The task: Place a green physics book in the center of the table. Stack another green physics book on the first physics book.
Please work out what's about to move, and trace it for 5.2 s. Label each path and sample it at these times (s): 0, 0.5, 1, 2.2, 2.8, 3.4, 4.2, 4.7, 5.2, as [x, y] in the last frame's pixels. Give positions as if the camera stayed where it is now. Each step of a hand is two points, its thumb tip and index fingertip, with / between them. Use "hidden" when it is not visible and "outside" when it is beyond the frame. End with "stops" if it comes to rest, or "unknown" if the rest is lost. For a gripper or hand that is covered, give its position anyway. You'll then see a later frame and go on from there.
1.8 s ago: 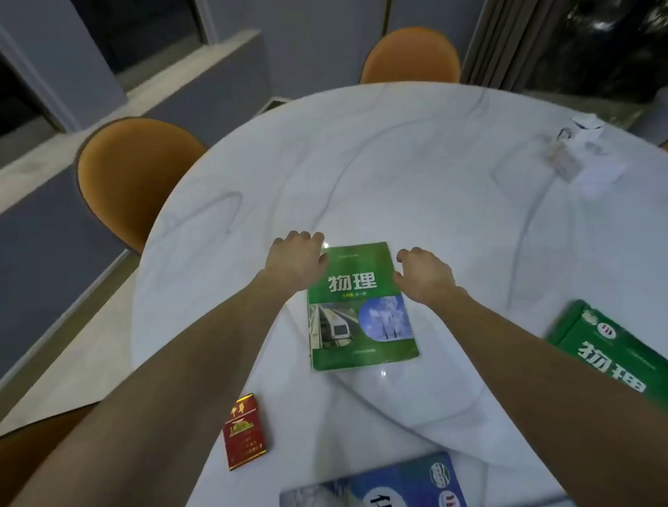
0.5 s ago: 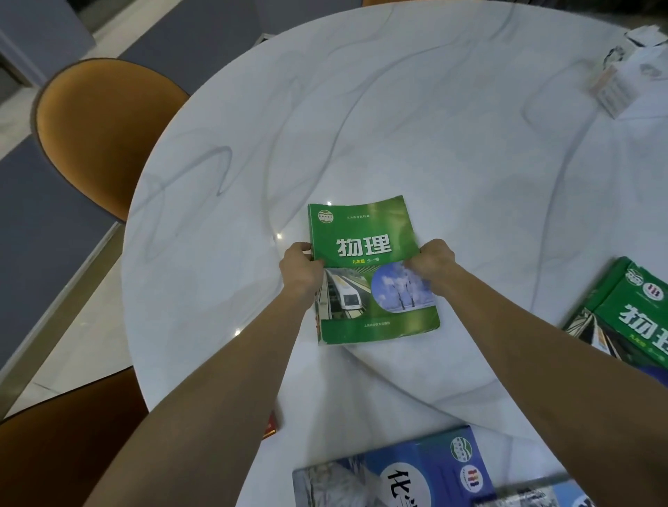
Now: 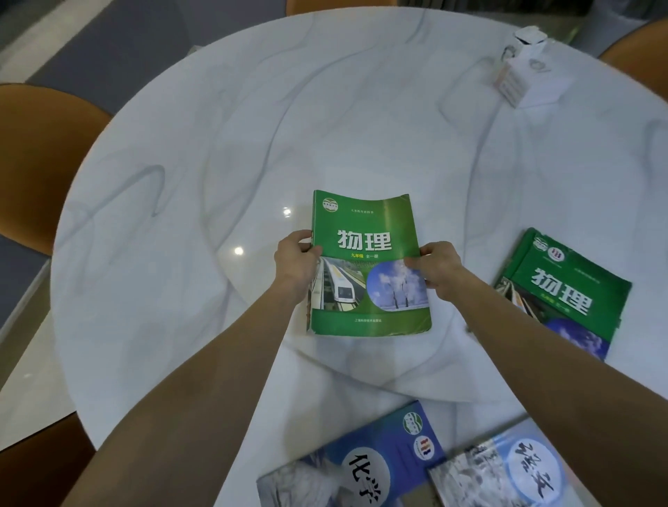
light green physics textbook: [366, 266] [401, 278] [399, 279] [401, 278] [401, 278] [401, 278] [401, 278] hidden hidden
dark green physics textbook: [553, 305] [553, 305] [553, 305] [553, 305] [551, 314] [558, 304] [410, 257] [400, 272] [399, 277]
left hand: [315, 250]/[313, 235] [352, 260]/[349, 246] [352, 265]/[350, 256] [508, 288]/[504, 275] [517, 279]/[499, 267] [515, 276]/[511, 265] [362, 249]/[358, 241] [356, 265]/[353, 259] [354, 270]/[349, 268]
right hand: [406, 264]/[410, 264] [439, 278]/[446, 280] [444, 279]/[450, 280] [605, 336]/[616, 333] [600, 344]/[615, 346] [613, 334]/[611, 330] [461, 259]/[457, 255] [450, 276]/[447, 273] [451, 286]/[449, 299]

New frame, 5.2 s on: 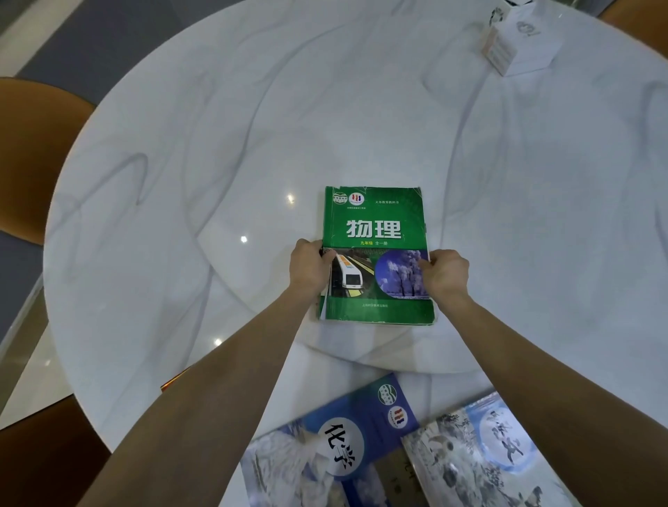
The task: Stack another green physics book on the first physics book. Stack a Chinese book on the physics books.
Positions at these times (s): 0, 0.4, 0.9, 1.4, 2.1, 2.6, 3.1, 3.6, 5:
Chinese textbook with ink painting cover: [491, 460] [491, 460] [491, 460] [491, 460] [491, 460] [500, 461] [510, 447] [523, 411] [385, 240]
left hand: [330, 249]/[326, 248] [330, 249]/[324, 250] [348, 252]/[341, 251] [441, 316]/[431, 301] [473, 418]/[472, 399] [474, 414]/[477, 397] [474, 410]/[483, 381] [492, 397]/[501, 365] [333, 242]/[328, 231]
right hand: [427, 261]/[425, 274] [429, 265]/[429, 277] [442, 276]/[442, 278] [510, 358]/[508, 349] outside outside outside [564, 482]/[548, 466] [438, 234]/[434, 235]

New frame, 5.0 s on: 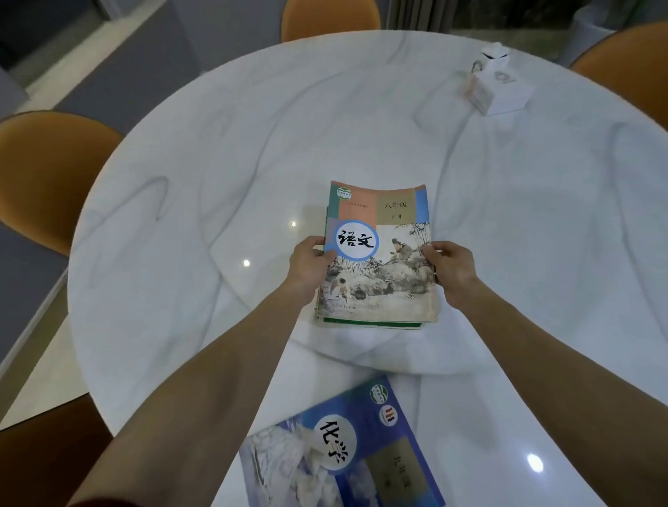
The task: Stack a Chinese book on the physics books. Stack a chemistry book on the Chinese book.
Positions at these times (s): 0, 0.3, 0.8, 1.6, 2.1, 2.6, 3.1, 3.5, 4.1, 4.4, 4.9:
Chinese textbook with ink painting cover: [378, 253] [372, 260] stops
blue chemistry textbook: [340, 460] [340, 460] [340, 460] [340, 460] [340, 460] [340, 460] [341, 465] [343, 466] [351, 432] [363, 393] [378, 299]
left hand: [331, 252]/[327, 243] [330, 258]/[327, 250] [325, 266]/[322, 266] [326, 271]/[320, 267] [338, 310]/[335, 300] [341, 382]/[345, 363] [324, 418]/[319, 389] [321, 421]/[339, 405] [309, 394]/[322, 378] [313, 362]/[316, 351] [327, 279]/[326, 269]
right hand: [424, 246]/[421, 248] [416, 253]/[414, 255] [414, 262]/[414, 268] [418, 275]/[421, 287] [420, 319]/[424, 322] [410, 446]/[414, 447] outside outside [407, 485]/[417, 470] [426, 424]/[430, 408] [443, 292]/[437, 282]

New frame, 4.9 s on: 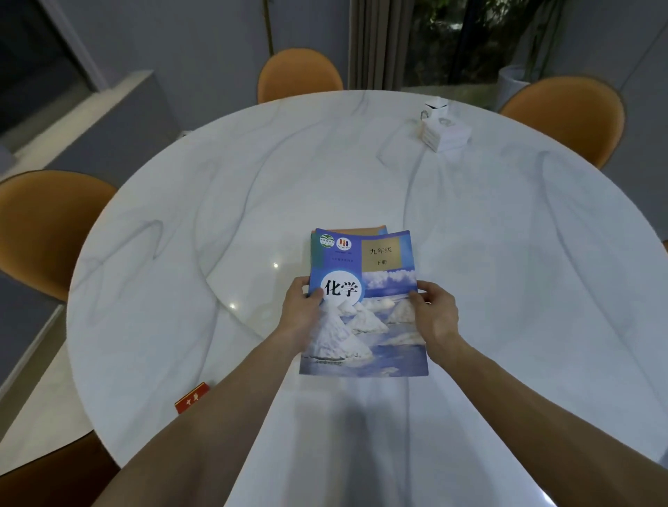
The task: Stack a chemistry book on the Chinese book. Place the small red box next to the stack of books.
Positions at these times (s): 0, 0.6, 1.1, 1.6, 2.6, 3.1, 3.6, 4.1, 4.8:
blue chemistry textbook: [363, 303] [352, 272] stops
small red box: [193, 400] [193, 400] [193, 400] [193, 400] [193, 400] [193, 400] [201, 411] [203, 397] [314, 328]
left hand: [317, 288]/[316, 280] [313, 263]/[312, 256] [317, 269]/[314, 272] [319, 272]/[313, 275] [262, 291]/[262, 281] [196, 368]/[187, 341] [220, 432]/[189, 387] [218, 418]/[195, 377] [330, 351]/[314, 302]
right hand: [415, 288]/[410, 281] [393, 260]/[388, 256] [394, 265]/[392, 264] [397, 270]/[393, 270] [323, 274]/[326, 277] [238, 342]/[242, 340] [207, 396]/[219, 383] [204, 389]/[212, 383] [326, 319]/[329, 314]

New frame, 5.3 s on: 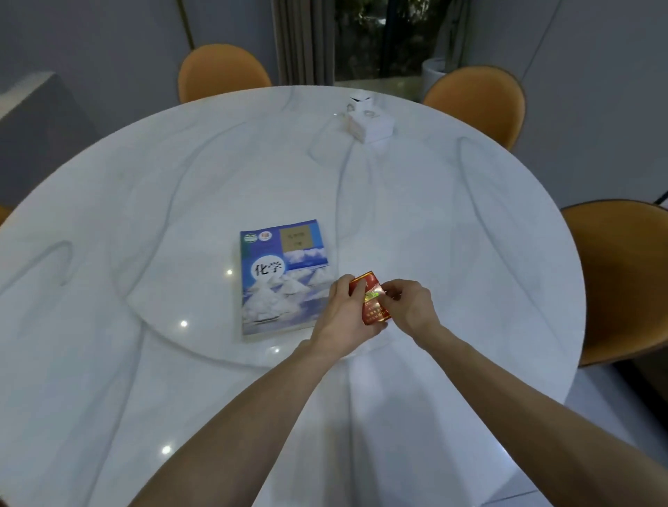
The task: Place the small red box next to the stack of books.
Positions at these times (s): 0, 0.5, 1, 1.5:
small red box: [371, 298] [461, 275] [507, 270] [508, 273]
left hand: [386, 320]/[365, 281] [478, 295]/[453, 260] [521, 289]/[499, 260] [520, 291]/[499, 264]
right hand: [382, 294]/[379, 292] [477, 274]/[467, 273] [521, 271]/[513, 272] [523, 273]/[514, 276]

